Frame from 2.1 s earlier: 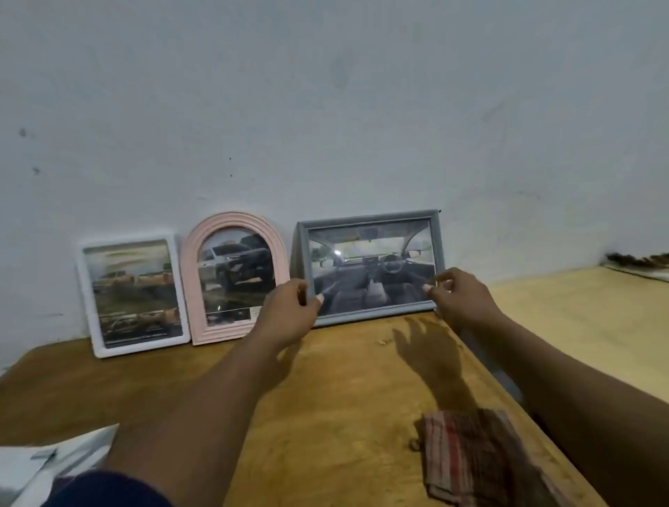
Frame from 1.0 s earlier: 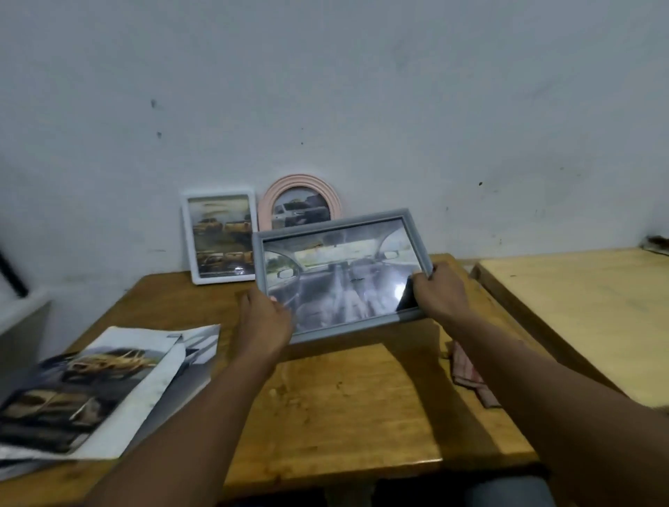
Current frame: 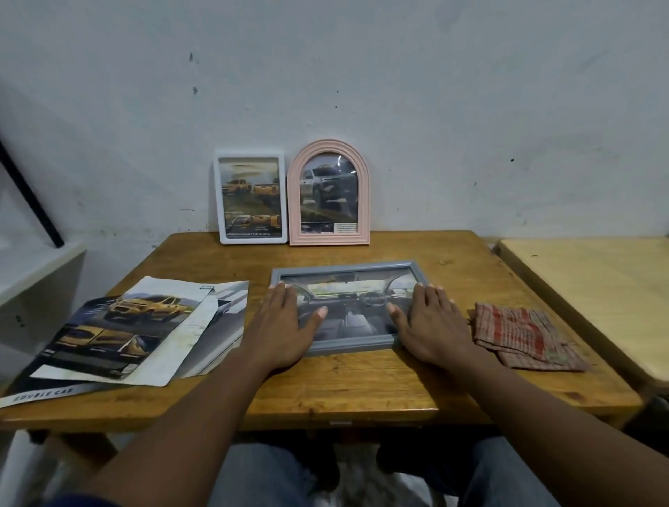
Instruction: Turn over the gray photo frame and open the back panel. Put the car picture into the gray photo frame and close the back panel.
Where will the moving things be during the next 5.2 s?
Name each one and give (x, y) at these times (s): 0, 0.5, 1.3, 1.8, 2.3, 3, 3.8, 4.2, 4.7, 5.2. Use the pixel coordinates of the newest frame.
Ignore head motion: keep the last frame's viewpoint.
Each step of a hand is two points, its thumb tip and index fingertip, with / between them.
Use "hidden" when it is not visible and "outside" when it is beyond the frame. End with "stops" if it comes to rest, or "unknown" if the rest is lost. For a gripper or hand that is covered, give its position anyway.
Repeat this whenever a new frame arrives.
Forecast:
gray photo frame: (349, 306) (350, 306) (382, 222) (316, 279) (370, 318) (361, 316) (336, 316) (338, 314) (344, 303) (344, 303)
brown cardboard back panel: hidden hidden hidden (325, 265) (370, 311) (361, 312) (302, 214) (431, 204) (437, 148) (306, 227)
car advert sheet with car interior photo on reverse: (349, 306) (350, 306) (379, 221) hidden hidden hidden (341, 303) stops
left hand: (323, 309)/(293, 282) (325, 312)/(300, 284) (328, 201)/(315, 203) (264, 176)/(247, 171) (294, 297)/(285, 276) (277, 283)/(273, 282) (259, 294)/(266, 287) (265, 298)/(264, 288) (357, 222)/(361, 238) (278, 196)/(301, 219)
right hand: (391, 303)/(415, 282) (402, 300)/(427, 282) (404, 87)/(397, 107) (313, 202)/(308, 214) (341, 309)/(349, 294) (284, 343)/(298, 342) (304, 229)/(307, 234) (461, 123)/(466, 154) (494, 68)/(476, 89) (321, 238)/(317, 229)

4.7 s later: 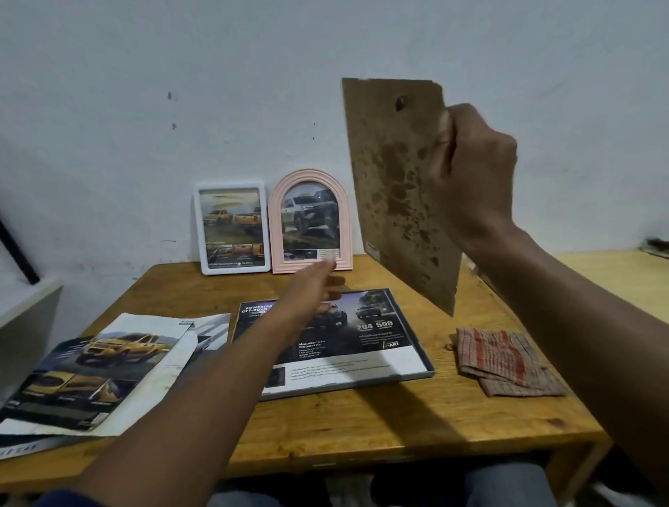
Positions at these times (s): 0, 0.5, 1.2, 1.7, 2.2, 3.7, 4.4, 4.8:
brown cardboard back panel: (402, 188) (280, 267) (347, 413) (365, 409) (370, 383) (347, 422) stops
dark Double Cab truck picture: (204, 345) (204, 345) (204, 345) (204, 345) (204, 345) (204, 345) (189, 382) (196, 378)
left hand: (335, 254)/(341, 268) (253, 234)/(277, 256) (244, 384)/(257, 389) (240, 372)/(246, 380) (262, 367)/(272, 351) (188, 366)/(171, 340) (157, 384)/(135, 359) (143, 381)/(122, 356)
right hand: (450, 114)/(437, 130) (293, 279)/(290, 268) (430, 386)/(455, 388) (450, 364)/(458, 342) (455, 354)/(457, 333) (290, 347)/(291, 338) (194, 345)/(205, 339) (196, 344)/(213, 309)

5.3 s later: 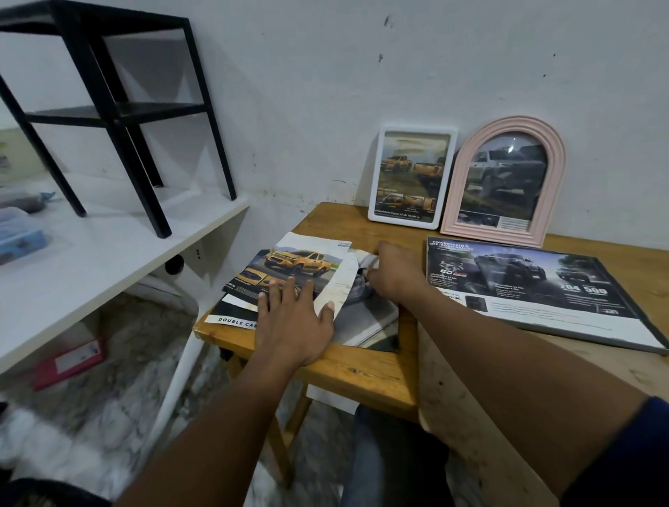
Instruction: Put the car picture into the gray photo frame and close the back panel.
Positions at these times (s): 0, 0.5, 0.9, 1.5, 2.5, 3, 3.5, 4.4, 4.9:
car advert sheet with car interior photo on reverse: (533, 290) (533, 290) (533, 290) (533, 290) (534, 283) (499, 279) (493, 275) outside outside
dark Double Cab truck picture: (361, 316) (396, 264) (465, 258) (533, 402) (506, 428) stops
left hand: (329, 301)/(308, 274) (337, 298)/(315, 273) (352, 286)/(335, 257) (493, 353)/(484, 320) (482, 307)/(461, 285) (457, 302)/(431, 279) (457, 293)/(427, 276) outside/(636, 318) outside/(660, 303)
right hand: (366, 274)/(373, 256) (429, 224)/(440, 189) (551, 213)/(567, 179) (659, 400)/(648, 366) (574, 308)/(624, 322) (549, 301)/(604, 303) (602, 283)/(600, 290) outside outside

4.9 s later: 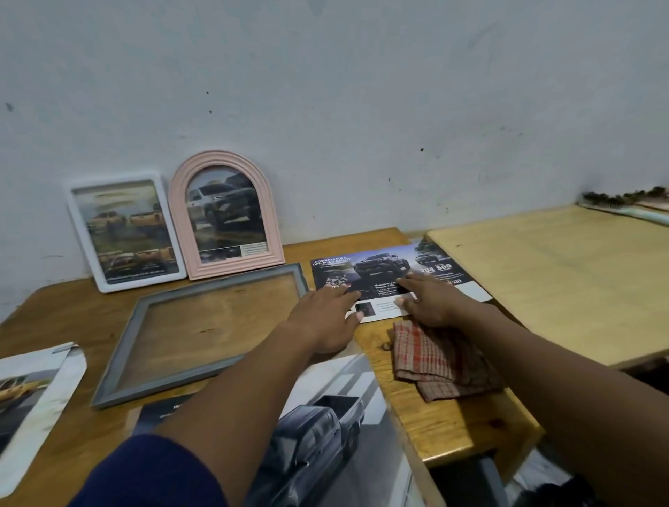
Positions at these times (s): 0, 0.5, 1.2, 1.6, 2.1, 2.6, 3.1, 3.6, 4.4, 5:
brown cardboard back panel: (313, 435) (313, 435) (313, 435) (313, 435) (313, 435) (313, 435) (313, 435) (313, 435) (309, 399) (304, 391)
dark Double Cab truck picture: (303, 444) (303, 444) (283, 418) (246, 342) (236, 329) (232, 323) (230, 321) (225, 323) (206, 286) (206, 286)
left hand: (362, 309)/(358, 285) (255, 355)/(239, 321) (209, 420)/(189, 376) (155, 340)/(116, 289) (179, 336)/(172, 316) (164, 343)/(166, 318) (150, 345)/(164, 317) (162, 340)/(164, 318) (180, 402)/(169, 374) (182, 421)/(169, 379)
right hand: (397, 297)/(399, 277) (328, 353)/(336, 344) (311, 347)/(315, 332) (271, 258)/(279, 248) (235, 295)/(244, 274) (238, 307)/(250, 295) (242, 310)/(257, 288) (251, 303)/(272, 279) (320, 358)/(337, 332) (313, 354)/(333, 327)

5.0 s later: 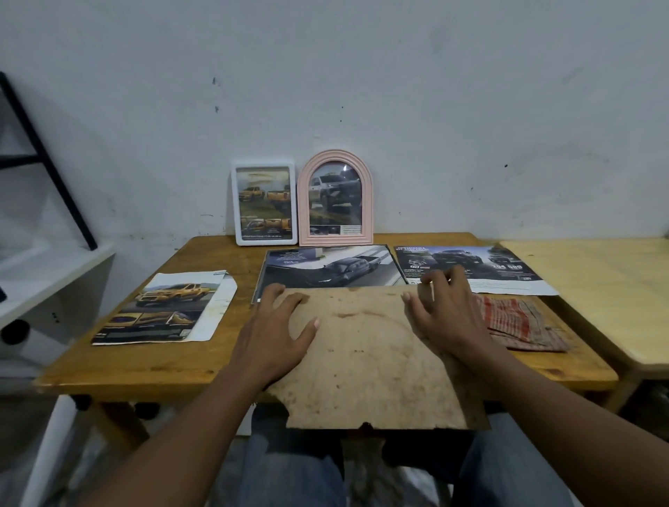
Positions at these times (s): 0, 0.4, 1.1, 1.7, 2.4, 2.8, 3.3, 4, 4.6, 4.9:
brown cardboard back panel: (371, 355) (344, 313) (336, 307) (336, 299) (341, 302) (341, 300) (340, 298) (334, 291) (332, 287) (330, 287)
left hand: (316, 318)/(306, 293) (292, 276)/(282, 255) (280, 258)/(268, 250) (284, 277)/(278, 265) (269, 280)/(268, 272) (273, 272)/(268, 270) (277, 279)/(264, 268) (288, 278)/(268, 268) (290, 274)/(268, 268) (295, 279)/(276, 267)
right hand: (408, 296)/(423, 282) (373, 247)/(385, 239) (366, 268)/(379, 259) (376, 267)/(384, 269) (388, 272)/(399, 271) (395, 273)/(402, 273) (387, 263)/(405, 268) (381, 265)/(400, 273) (380, 262)/(404, 275) (358, 278)/(361, 262)

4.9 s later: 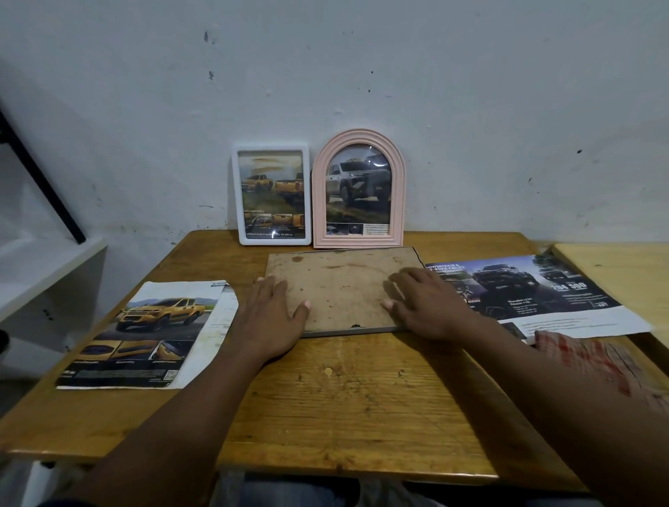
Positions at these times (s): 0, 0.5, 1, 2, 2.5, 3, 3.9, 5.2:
gray photo frame: (347, 292) (346, 292) (347, 294) (339, 319) (339, 318) (335, 320) (338, 322) (341, 319)
brown cardboard back panel: (347, 289) (347, 290) (348, 292) (341, 317) stops
left hand: (307, 299)/(285, 278) (308, 301)/(285, 279) (310, 303)/(290, 282) (290, 304)/(265, 287) (289, 307)/(264, 286) (279, 309)/(255, 322) (287, 323)/(263, 306) (325, 304)/(295, 275)
right hand: (387, 299)/(389, 276) (382, 301)/(380, 279) (375, 301)/(375, 279) (342, 317)/(349, 292) (348, 319)/(351, 293) (348, 319)/(350, 293) (358, 323)/(363, 297) (372, 307)/(373, 282)

